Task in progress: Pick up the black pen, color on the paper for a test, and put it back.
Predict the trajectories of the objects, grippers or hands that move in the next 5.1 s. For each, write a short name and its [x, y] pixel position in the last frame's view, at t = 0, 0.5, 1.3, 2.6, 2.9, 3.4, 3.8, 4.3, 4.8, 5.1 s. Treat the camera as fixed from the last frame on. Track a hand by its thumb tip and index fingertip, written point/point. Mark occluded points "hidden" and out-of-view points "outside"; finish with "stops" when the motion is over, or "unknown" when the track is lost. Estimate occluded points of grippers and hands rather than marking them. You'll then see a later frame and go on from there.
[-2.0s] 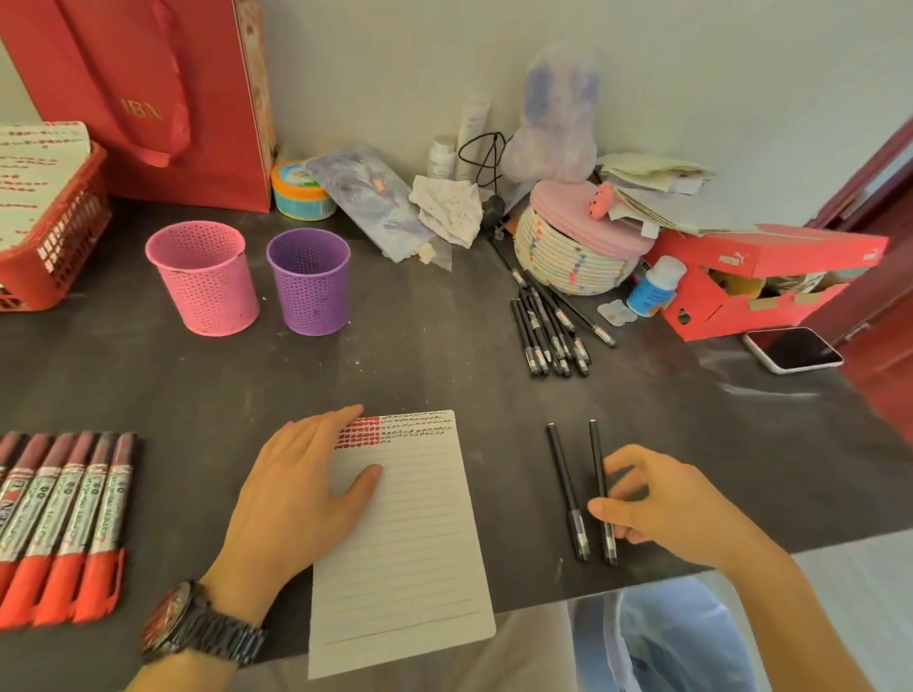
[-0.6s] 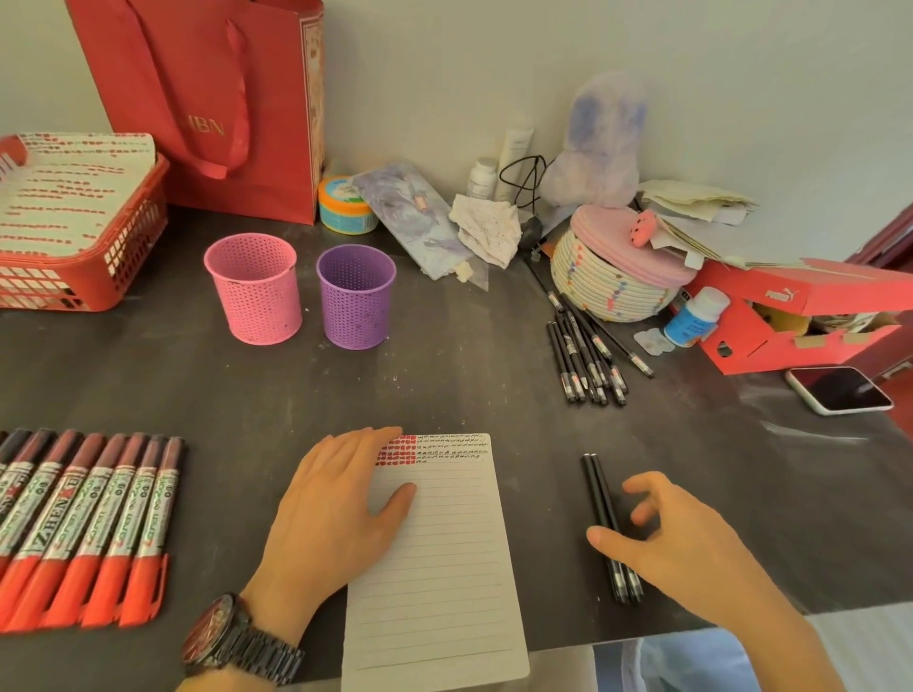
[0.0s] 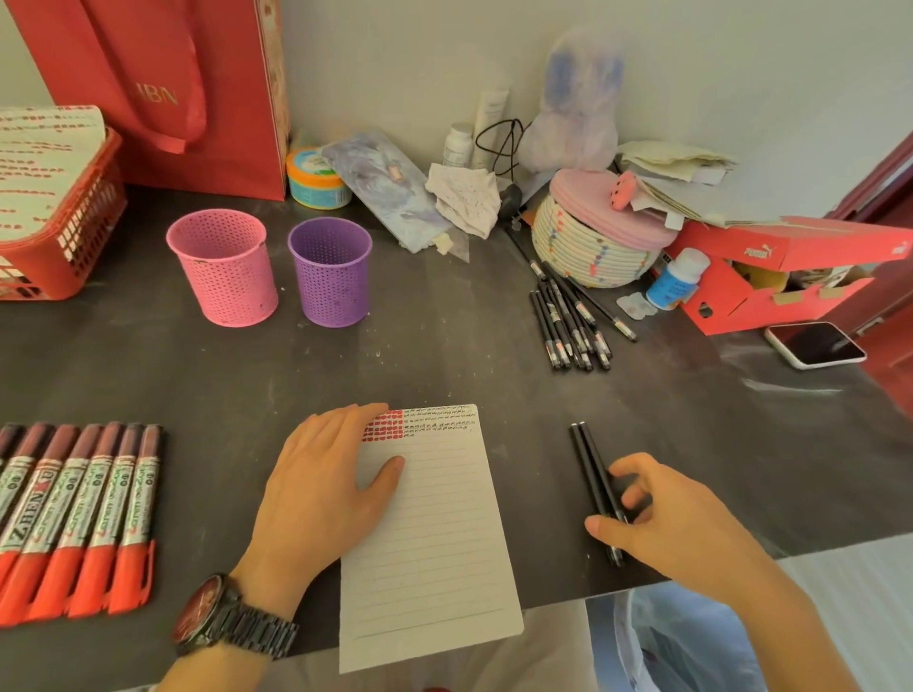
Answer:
black capped pen: [558, 327] [532, 335] [477, 351] [509, 409] [493, 379] [482, 394] stops
right hand: [585, 522]/[605, 473] [545, 339]/[563, 347] [471, 375]/[466, 392] [488, 394]/[467, 411] [459, 361]/[446, 378] [436, 380]/[447, 412] [430, 388]/[439, 418] [434, 388]/[443, 418] stops

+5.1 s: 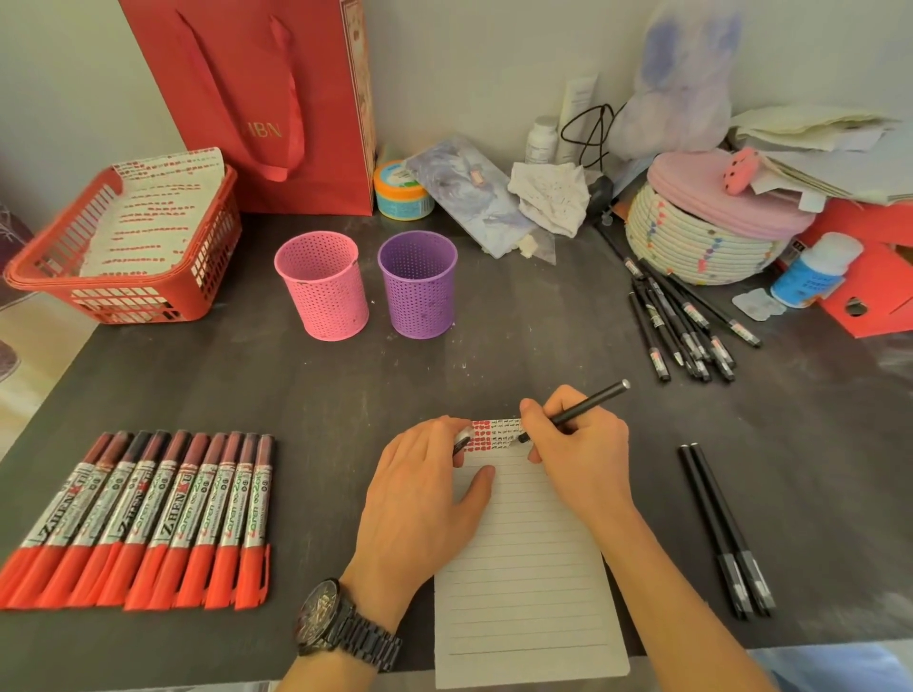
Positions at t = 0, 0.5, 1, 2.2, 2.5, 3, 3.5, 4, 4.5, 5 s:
black capped pen: [572, 411] [593, 412] [601, 451] [568, 461] [576, 462] [740, 430] [766, 532] [752, 529] [745, 526] [745, 526]
left hand: [490, 466]/[470, 426] [465, 443]/[480, 435] [479, 454]/[482, 413] [490, 468]/[492, 446] [496, 467]/[502, 446] [497, 474]/[474, 423] [489, 474]/[471, 429] [487, 470]/[469, 426] [486, 472]/[472, 429] [481, 475]/[471, 433]
right hand: [525, 400]/[537, 432] [559, 396]/[544, 397] [576, 431]/[564, 439] [541, 456]/[530, 451] [527, 458]/[523, 445] [713, 432]/[693, 436] [740, 529]/[755, 507] [737, 513]/[741, 500] [698, 411]/[710, 417] [651, 358]/[666, 360]

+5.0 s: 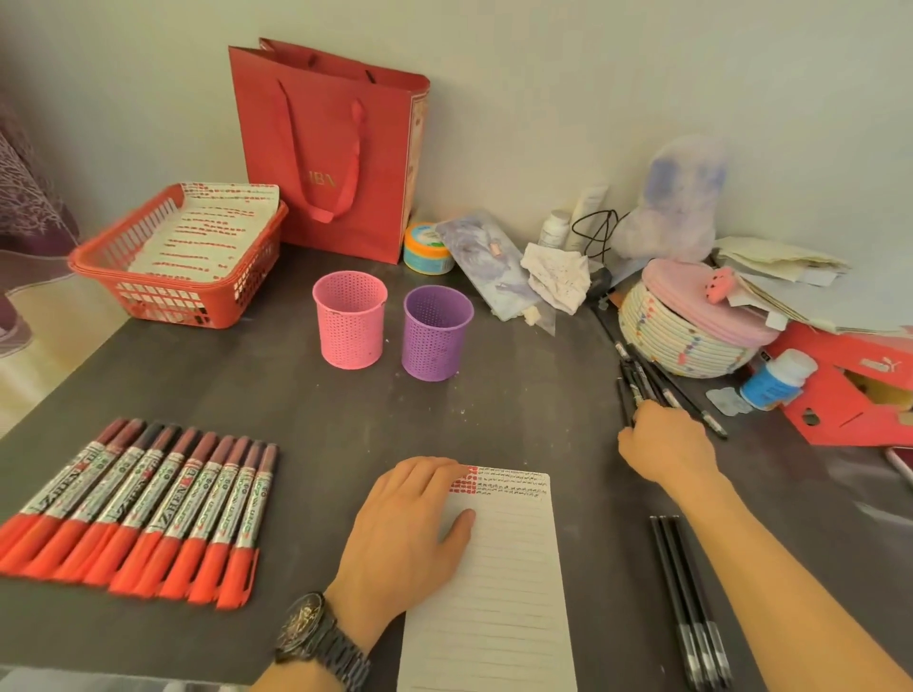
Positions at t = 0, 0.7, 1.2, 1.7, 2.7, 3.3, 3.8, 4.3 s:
black capped pen: [626, 405] [519, 499] [520, 501] [525, 492] [570, 472] stops
left hand: [468, 512]/[464, 472] [483, 508]/[489, 489] [493, 507]/[451, 540] [496, 507]/[436, 544] [479, 514]/[462, 498] [479, 514]/[459, 502] stops
right hand: [631, 431]/[645, 435] [490, 495]/[483, 492] [505, 492]/[491, 503] [530, 468]/[510, 491] [529, 452]/[539, 486] stops

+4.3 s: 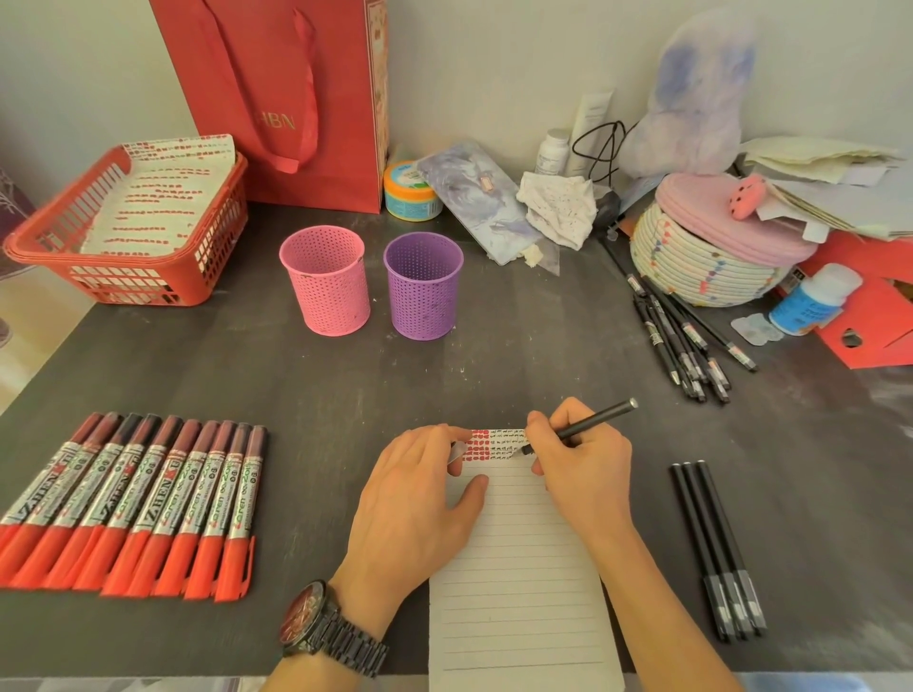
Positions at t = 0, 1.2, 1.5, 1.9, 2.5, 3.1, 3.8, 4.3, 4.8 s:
black capped pen: [576, 428] [603, 453] [598, 455] [597, 455] [588, 455] [559, 463] [645, 442] [780, 549] [749, 547]
left hand: [485, 480]/[463, 478] [483, 464]/[487, 437] [472, 463]/[481, 412] [478, 464]/[487, 429] [483, 469]/[489, 446] [495, 477]/[496, 453] [501, 493]/[495, 432] [485, 482]/[473, 441] [483, 482]/[472, 440]
right hand: [534, 413]/[545, 446] [595, 430]/[569, 449] [589, 434]/[569, 449] [587, 433]/[568, 448] [580, 435]/[565, 448] [552, 445]/[536, 449] [602, 439]/[588, 440] [749, 547]/[764, 521] [735, 536]/[738, 518]

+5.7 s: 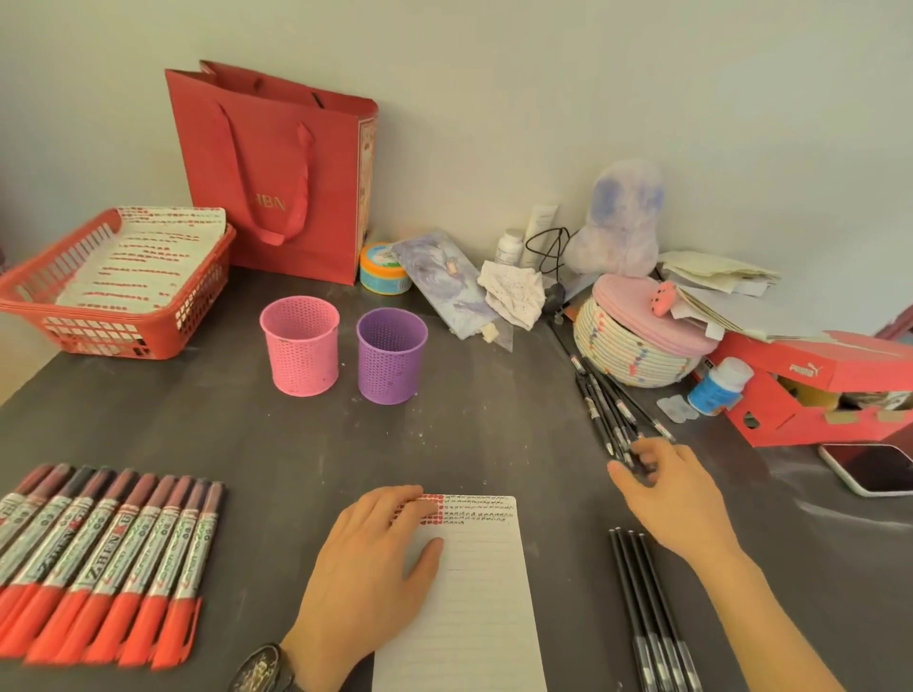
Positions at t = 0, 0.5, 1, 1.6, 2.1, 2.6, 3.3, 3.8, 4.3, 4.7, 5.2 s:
clear-barrel pen with black grip: [621, 425] [628, 419] [432, 498] [543, 523] [542, 541] [582, 517] [534, 492] [529, 493] [529, 495] [530, 493] [567, 495]
left hand: [431, 549]/[429, 515] [435, 542]/[432, 512] [451, 529]/[455, 521] [513, 530]/[480, 540] [512, 551]/[485, 573] [485, 572]/[427, 552] [448, 547]/[409, 523] [452, 547]/[417, 517] [453, 550]/[421, 517] [454, 547]/[420, 516] [419, 505]/[417, 512]
right hand: [610, 463]/[626, 451] [626, 434]/[625, 442] [440, 575]/[436, 548] [542, 506]/[516, 514] [524, 521]/[498, 530] [571, 500]/[542, 515] [484, 479]/[494, 509] [480, 482]/[485, 508] [483, 483]/[491, 515] [487, 484]/[494, 515] [532, 461]/[514, 469]

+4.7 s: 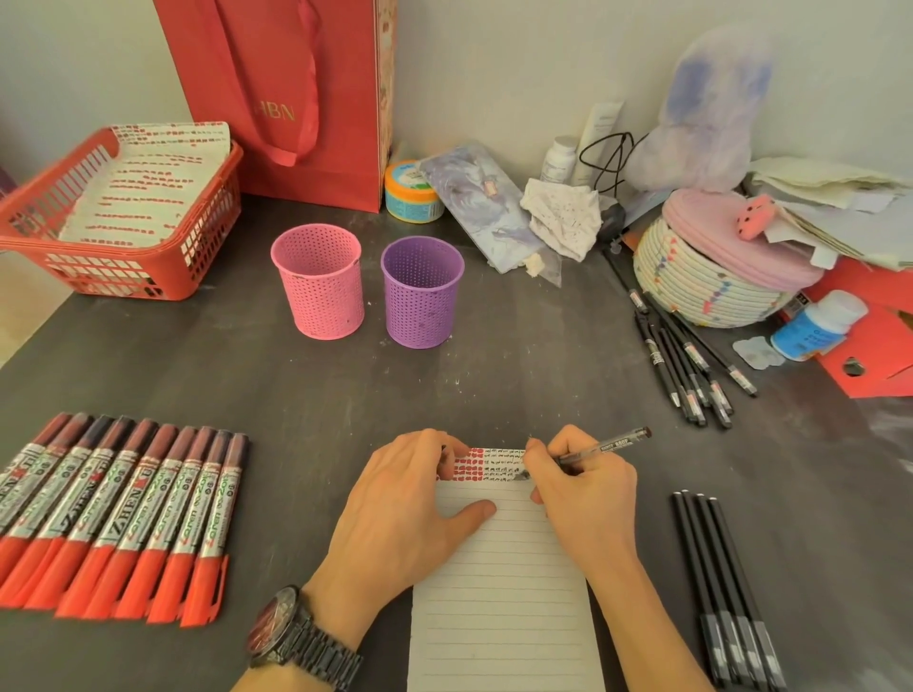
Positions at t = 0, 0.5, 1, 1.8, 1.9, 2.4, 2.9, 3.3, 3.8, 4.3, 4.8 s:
clear-barrel pen with black grip: [583, 454] [697, 497] [685, 521] [590, 517] [592, 516] hidden outside outside outside stops
black retractable pen: [658, 360] [658, 360] [658, 360] [658, 360] [658, 360] [658, 360] [658, 360] [658, 360] [658, 360] [651, 346] [638, 411]
left hand: [496, 511]/[456, 476] [455, 469]/[453, 476] [461, 472]/[474, 454] [470, 487]/[480, 459] [469, 486]/[481, 457] [472, 497]/[470, 463] [460, 495]/[464, 466] [463, 492]/[465, 464] [461, 497]/[465, 470] [462, 494]/[468, 471] [526, 510]/[520, 451]
right hand: [531, 440]/[541, 477] [589, 420]/[566, 429] [572, 467]/[565, 474] [533, 484]/[524, 465] [530, 482]/[523, 465] [711, 489]/[670, 503] [769, 595]/[784, 582] [763, 581]/[764, 571] [710, 457]/[717, 456] [660, 363]/[679, 371] [629, 422]/[603, 430]

